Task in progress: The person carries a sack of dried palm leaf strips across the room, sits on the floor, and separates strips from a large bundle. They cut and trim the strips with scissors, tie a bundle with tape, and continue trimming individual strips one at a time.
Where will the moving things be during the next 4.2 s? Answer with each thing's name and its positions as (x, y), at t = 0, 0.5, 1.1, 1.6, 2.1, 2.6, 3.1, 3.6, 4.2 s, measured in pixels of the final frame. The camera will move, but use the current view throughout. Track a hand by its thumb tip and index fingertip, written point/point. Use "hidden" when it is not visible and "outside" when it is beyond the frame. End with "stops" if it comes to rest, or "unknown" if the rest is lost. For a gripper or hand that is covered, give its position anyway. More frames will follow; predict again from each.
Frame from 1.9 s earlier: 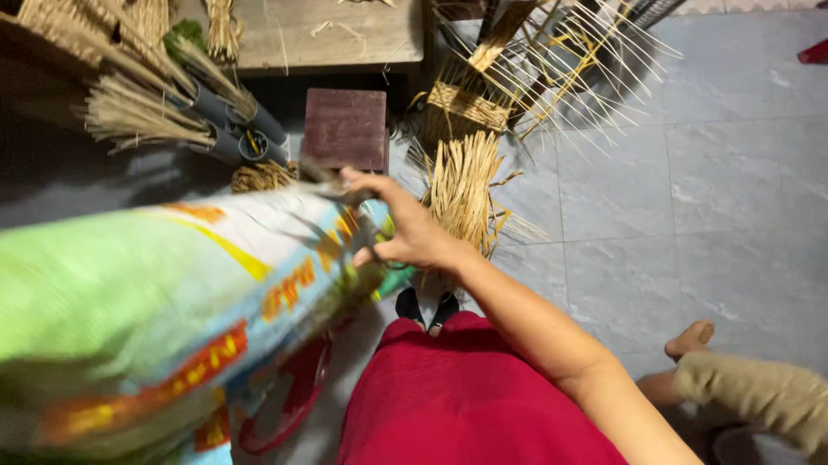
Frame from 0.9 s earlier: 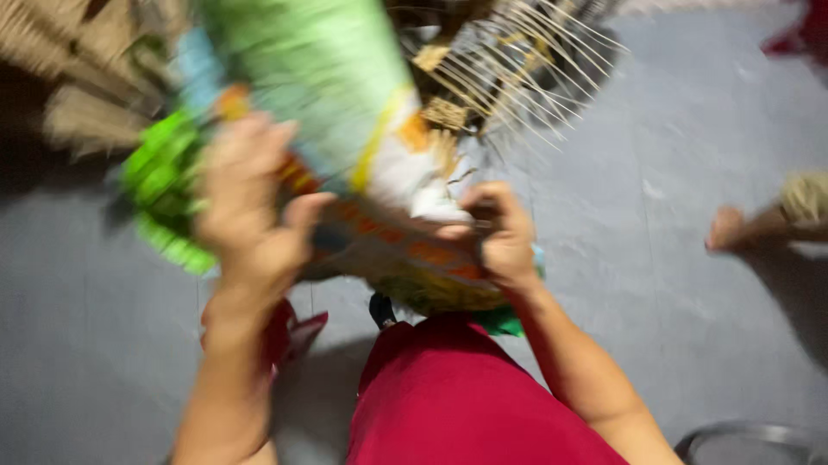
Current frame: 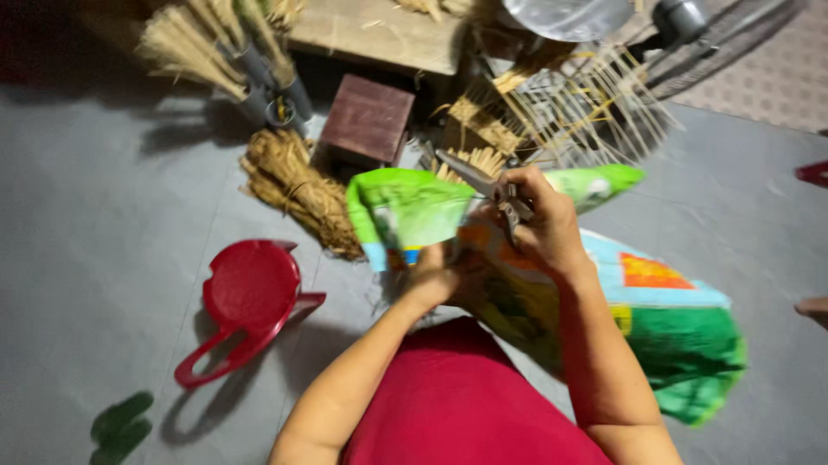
green printed woven sack: (543, 284) (426, 216) (415, 226) (428, 194) (406, 173) (341, 174) (356, 159) (445, 122) (468, 122)
metal scissors: (492, 191) (547, 246) (516, 226) (525, 223) (387, 244) (344, 255) (380, 244) (491, 140) (534, 165)
left hand: (478, 261)/(450, 220) (388, 238)/(382, 227) (442, 303)/(475, 288) (344, 281)/(315, 234) (404, 244)/(404, 222) (338, 292)/(359, 265) (345, 253)/(352, 248) (424, 200)/(442, 192) (459, 178)/(417, 169)
right hand: (493, 210)/(508, 188) (512, 259)/(534, 223) (486, 227)/(499, 205) (499, 219)/(515, 184) (370, 261)/(367, 215) (342, 286)/(342, 250) (362, 261)/(361, 232) (479, 140)/(468, 127) (512, 128)/(476, 130)

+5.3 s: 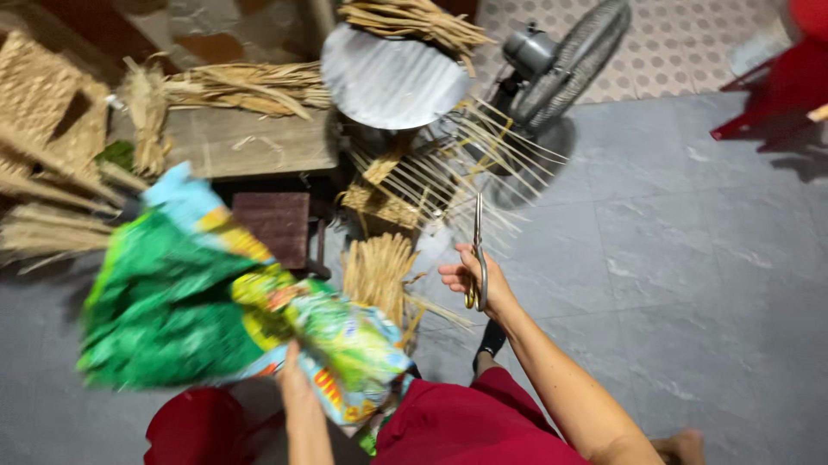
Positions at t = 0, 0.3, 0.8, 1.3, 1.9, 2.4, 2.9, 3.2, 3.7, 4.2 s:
green printed woven sack: (239, 304) (292, 311) (379, 174) (443, 104) (574, 17) (656, 6) outside outside outside outside
metal scissors: (477, 256) (559, 287) (705, 309) (740, 306) (803, 275) outside outside outside outside hidden
left hand: (296, 338)/(305, 327) (328, 287)/(331, 269) (457, 169)/(467, 160) (553, 98)/(551, 95) (699, 23)/(693, 25) outside outside outside outside (759, 165)/(750, 171)
right hand: (466, 251)/(458, 247) (550, 274)/(541, 277) (702, 289)/(684, 292) (741, 286)/(721, 291) (802, 257)/(760, 260) outside outside outside outside outside

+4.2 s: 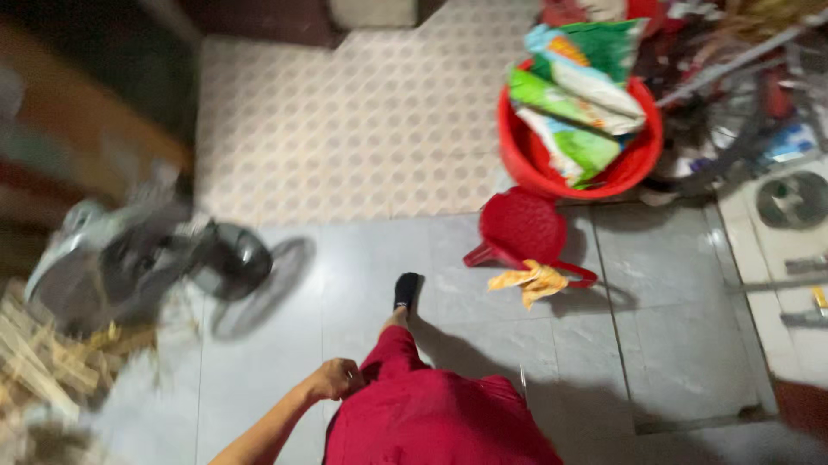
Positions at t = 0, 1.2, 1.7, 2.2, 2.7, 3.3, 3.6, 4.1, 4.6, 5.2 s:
metal scissors: hidden (410, 428) outside outside outside outside outside outside outside outside
left hand: (358, 384)/(360, 384) outside outside outside outside outside outside outside outside outside
right hand: (539, 403)/(535, 392) outside/(406, 452) outside outside outside outside outside outside outside outside

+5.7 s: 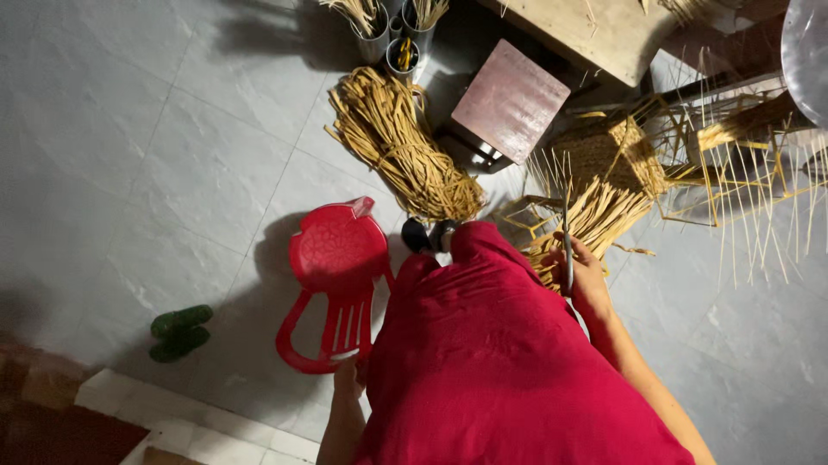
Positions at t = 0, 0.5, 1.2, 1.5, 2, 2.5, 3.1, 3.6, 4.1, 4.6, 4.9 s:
metal scissors: (567, 245) (560, 229) (578, 187) (568, 183) (500, 142) (465, 177) (451, 186) (447, 169) (449, 163) (423, 143) (426, 124)
red plastic chair: (336, 271) (334, 273) (337, 279) (349, 294) (414, 204) stops
left hand: (358, 333)/(365, 335) (345, 334)/(353, 333) (345, 345)/(329, 337) (364, 344)/(362, 346) (292, 187)/(293, 195) (354, 137)/(354, 134) (340, 142)/(339, 140) (330, 144)/(325, 144) (364, 128)/(362, 126) (401, 151)/(400, 166) (393, 148)/(400, 175)
right hand: (556, 251)/(555, 238) (550, 235)/(549, 221) (568, 188)/(567, 175) (557, 184)/(556, 173) (489, 139)/(492, 131) (452, 170)/(458, 170) (443, 188)/(445, 184) (441, 177)/(443, 164) (439, 170)/(450, 154) (413, 150)/(429, 136) (412, 123)/(433, 120)

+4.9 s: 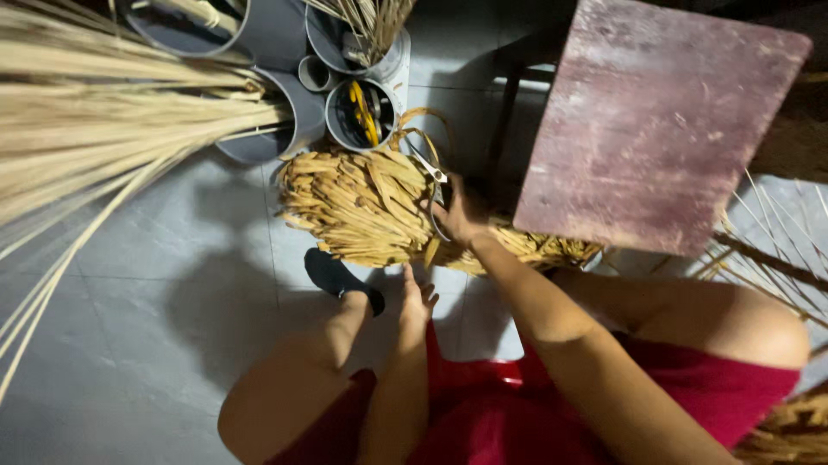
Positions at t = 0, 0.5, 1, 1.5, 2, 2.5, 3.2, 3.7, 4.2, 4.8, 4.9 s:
metal scissors: (436, 181) (440, 149) (415, 201) (400, 234) (432, 247) hidden hidden (614, 201) (713, 188) (707, 210) (701, 206)
large bundle of dried leaf strips: (408, 217) (396, 218) (391, 233) (396, 271) (325, 262) (664, 111) (639, 73) (655, 96) (650, 143) stops
left hand: (398, 241)/(425, 258) (359, 241)/(401, 235) (374, 219)/(413, 196) (389, 252)/(426, 238) (383, 278)/(422, 263) (764, 69)/(687, 81) outside (702, 162)/(801, 44) (568, 278)/(559, 250) (559, 159)/(517, 151) (551, 152)/(532, 133)
right hand: (412, 197)/(444, 163) (414, 147)/(455, 121) (383, 199)/(389, 175) (390, 251)/(393, 217) (438, 274)/(435, 226) (613, 228)/(601, 184) (644, 124)/(630, 100) (665, 172)/(657, 165) (742, 148)/(708, 151) (741, 188)/(756, 163) (739, 188)/(757, 169)

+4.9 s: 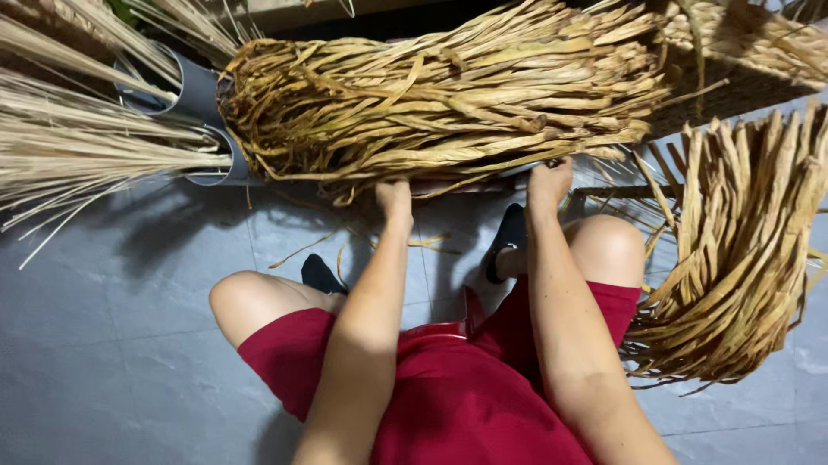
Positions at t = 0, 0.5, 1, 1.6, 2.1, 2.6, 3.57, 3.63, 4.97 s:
metal scissors: (528, 165) (499, 170) (504, 169) (512, 176) (550, 220) (552, 223) (490, 160) (490, 159) (583, 161)
few loose leaf strip scraps: (362, 242) (362, 242) (362, 242) (362, 242) (333, 234) (342, 243) (108, 146) (164, 144) outside
left hand: (407, 153)/(398, 147) (360, 149)/(360, 139) (369, 161)/(367, 162) (364, 250)/(363, 253) (385, 241)/(380, 228) (387, 248)/(386, 248) outside (413, 36)/outside (448, 131)/(485, 95)
right hand: (541, 144)/(552, 130) (501, 137)/(507, 124) (500, 139)/(508, 137) (514, 139)/(508, 145) (543, 173)/(541, 165) (547, 179)/(544, 175) (485, 125)/(478, 122) (484, 124)/(477, 121) (565, 128)/(570, 141)

